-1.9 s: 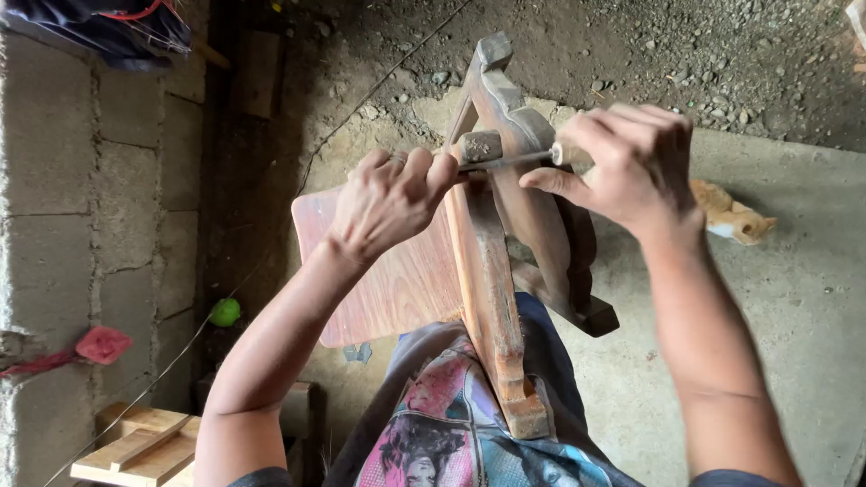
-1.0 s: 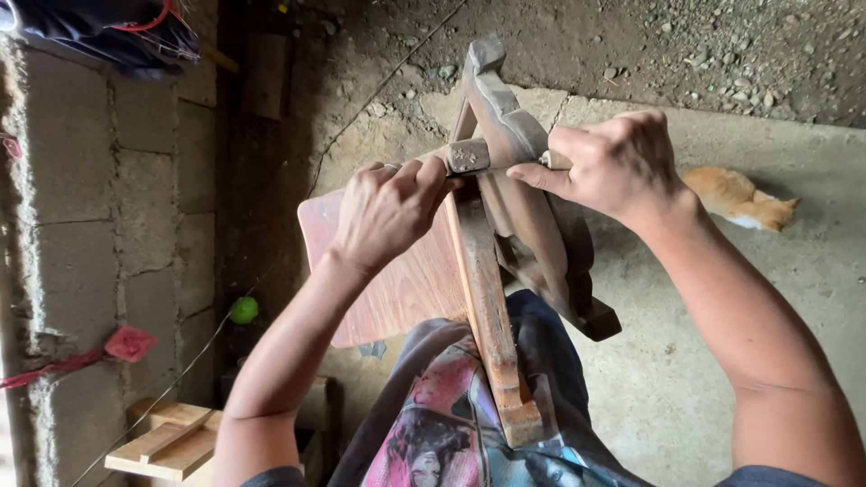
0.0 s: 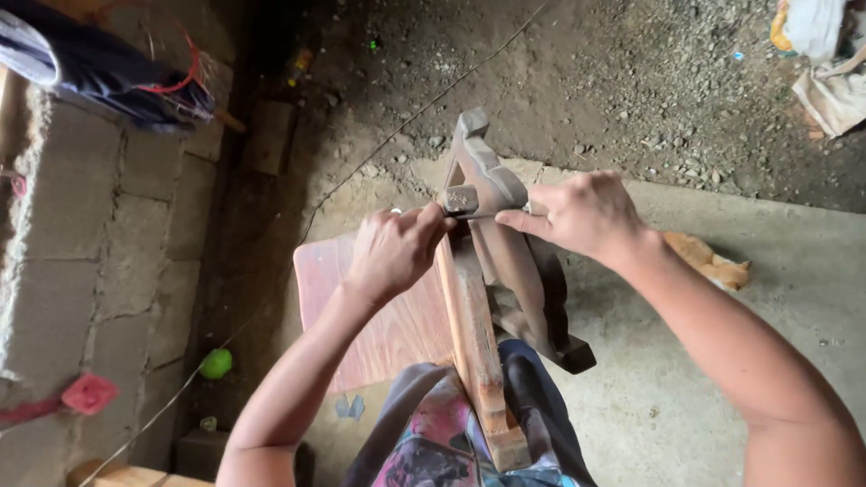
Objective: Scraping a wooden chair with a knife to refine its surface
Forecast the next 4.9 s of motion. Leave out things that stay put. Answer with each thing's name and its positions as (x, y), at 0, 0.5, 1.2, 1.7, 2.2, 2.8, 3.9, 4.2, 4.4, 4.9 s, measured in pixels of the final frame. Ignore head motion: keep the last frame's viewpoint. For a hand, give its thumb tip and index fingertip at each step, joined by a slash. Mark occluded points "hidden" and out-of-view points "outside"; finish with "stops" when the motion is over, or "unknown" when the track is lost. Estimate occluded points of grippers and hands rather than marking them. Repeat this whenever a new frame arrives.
left hand: (449, 223)/(432, 226) (431, 214)/(417, 220) (442, 219)/(422, 228) (448, 216)/(432, 223) (457, 219)/(434, 229) (450, 220)/(433, 229) (452, 233)/(435, 245) (448, 224)/(430, 230) (447, 218)/(445, 215) (453, 218)/(434, 224)
right hand: (502, 229)/(558, 225) (498, 220)/(548, 211) (507, 218)/(554, 217) (503, 219)/(541, 217) (505, 224)/(545, 221) (499, 221)/(547, 215) (504, 234)/(558, 236) (502, 220)/(556, 230) (505, 212)/(555, 228) (499, 219)/(549, 220)

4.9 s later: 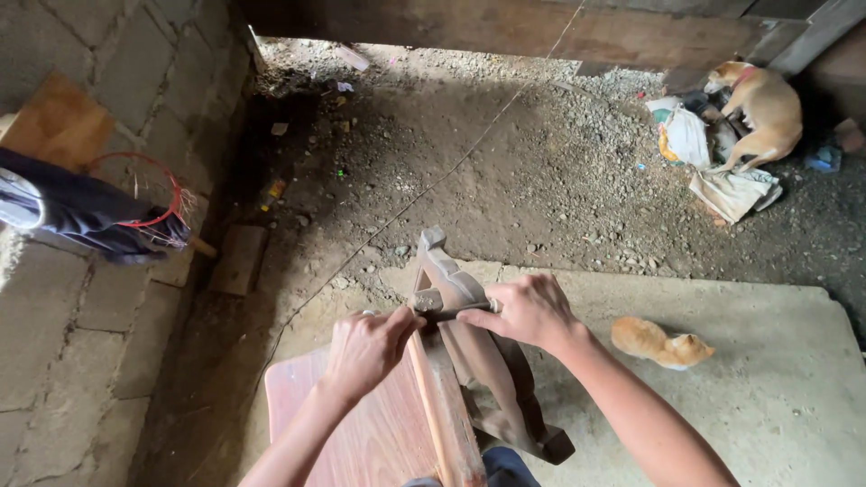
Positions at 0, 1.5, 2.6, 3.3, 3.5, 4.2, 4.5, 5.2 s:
left hand: (419, 323)/(402, 331) (422, 318)/(404, 324) (415, 325)/(398, 323) (419, 326)/(398, 312) (416, 334)/(401, 315) (403, 328)/(386, 333) (404, 337)/(382, 343) (382, 323)/(390, 311)

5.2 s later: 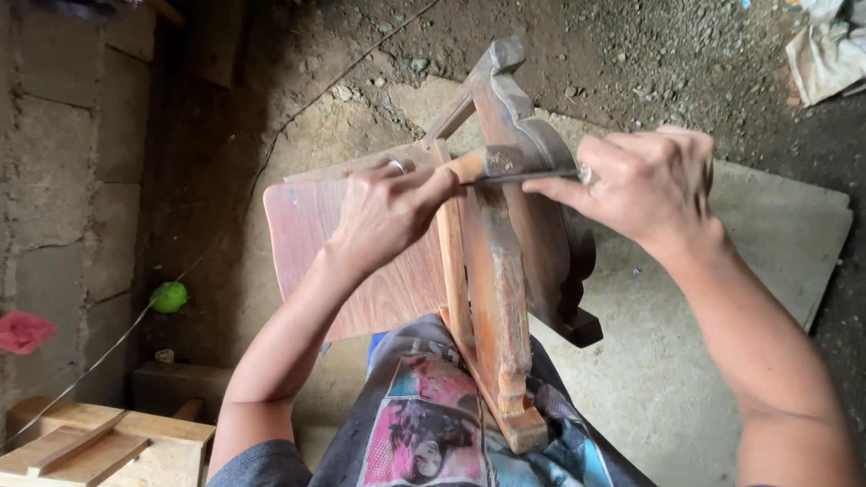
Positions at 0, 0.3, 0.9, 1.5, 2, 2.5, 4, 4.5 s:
knife with wooden handle: (534, 176) (526, 174) (536, 185) (551, 190) (550, 178) (556, 188) (556, 170) (566, 192)
left hand: (447, 178)/(462, 163) (455, 184)/(434, 182) (463, 203)/(453, 197) (477, 206)/(464, 202) (456, 172)/(466, 184) (481, 205)/(471, 201) (444, 158)/(477, 151) (497, 207)/(472, 209)
right hand: (528, 198)/(602, 191) (519, 203)/(597, 189) (536, 209)/(599, 196) (543, 209)/(610, 197) (540, 204)/(612, 190) (548, 206)/(631, 193) (539, 183)/(611, 179) (553, 213)/(619, 202)

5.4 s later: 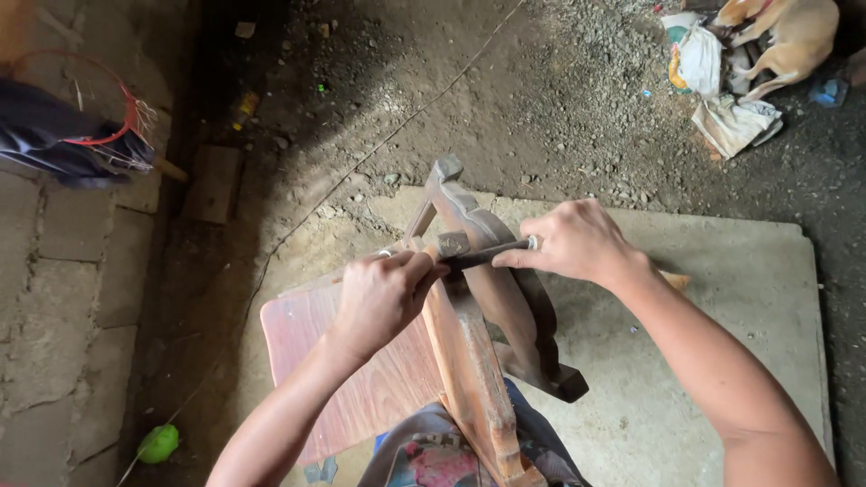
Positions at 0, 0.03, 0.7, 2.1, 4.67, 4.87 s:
knife with wooden handle: (498, 250) (496, 252) (508, 265) (473, 249) (446, 232) (452, 237)
left hand: (443, 270)/(417, 282) (443, 270)/(417, 283) (447, 284)/(424, 296) outside/(513, 478) outside outside
right hand: (499, 266)/(533, 253) (499, 267)/(533, 253) (503, 278)/(551, 265) (482, 256)/(536, 257) (460, 229)/(508, 225) (459, 236)/(514, 224)

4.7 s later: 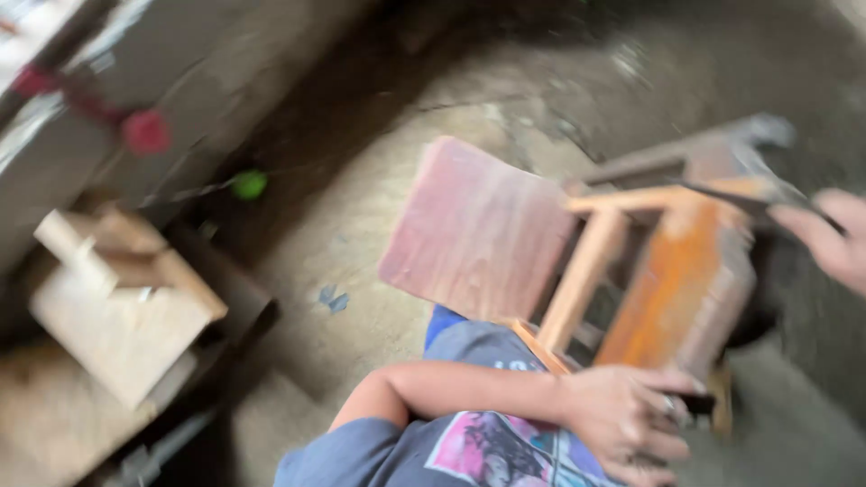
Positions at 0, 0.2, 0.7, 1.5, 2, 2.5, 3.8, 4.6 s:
knife with wooden handle: (751, 206) (760, 214) (756, 214) (759, 218) (771, 214) (769, 243) (560, 469) (804, 267)
left hand: (672, 469)/(664, 450) (695, 470)/(664, 442) (701, 454)/(670, 432) (695, 447)/(667, 431) (697, 451)/(668, 434) (702, 457)/(673, 438) (540, 254)/(517, 235) (724, 267)/(739, 235)
right hand: (777, 212)/(839, 244) (774, 218)/(849, 247) (773, 227)/(835, 244) (765, 225)/(836, 232) (821, 223)/(852, 247) (778, 249)/(852, 282) (626, 435)/(602, 451) (825, 287)/(829, 299)

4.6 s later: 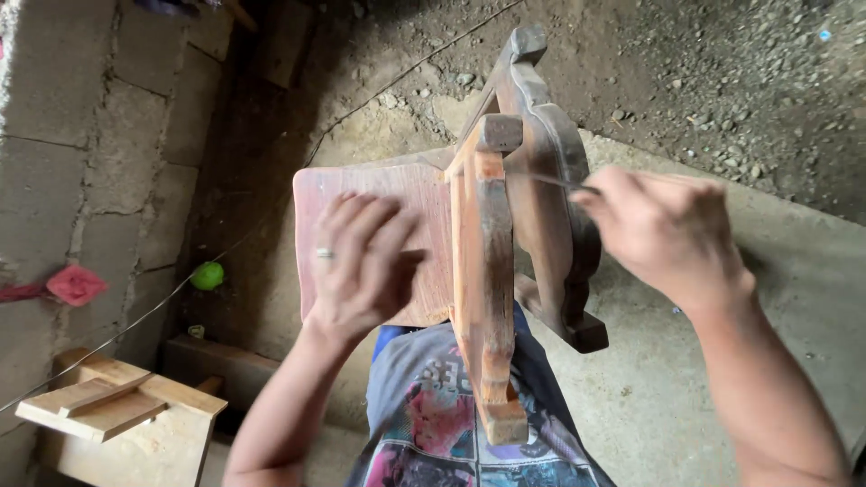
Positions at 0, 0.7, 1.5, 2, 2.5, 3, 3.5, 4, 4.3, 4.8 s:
knife with wooden handle: (562, 184) (523, 187) (517, 183) (524, 188) (526, 186) (526, 183) (529, 197) (534, 197) (540, 189) (537, 189)
left hand: (421, 251)/(418, 212) (478, 197)/(472, 174) (505, 284)/(463, 166) (517, 269)/(465, 178) (518, 269)/(464, 182) (519, 264)/(467, 173) (521, 255)/(476, 159) (525, 271)/(483, 170) (529, 272)/(488, 173) (528, 267)/(483, 177)
right hand: (578, 201)/(608, 202) (531, 180)/(559, 199) (500, 266)/(566, 202) (495, 260)/(558, 199) (496, 259)/(561, 194) (498, 258)/(560, 197) (499, 243)/(561, 211) (501, 267)/(575, 223) (505, 256)/(575, 212) (506, 240)/(567, 210)

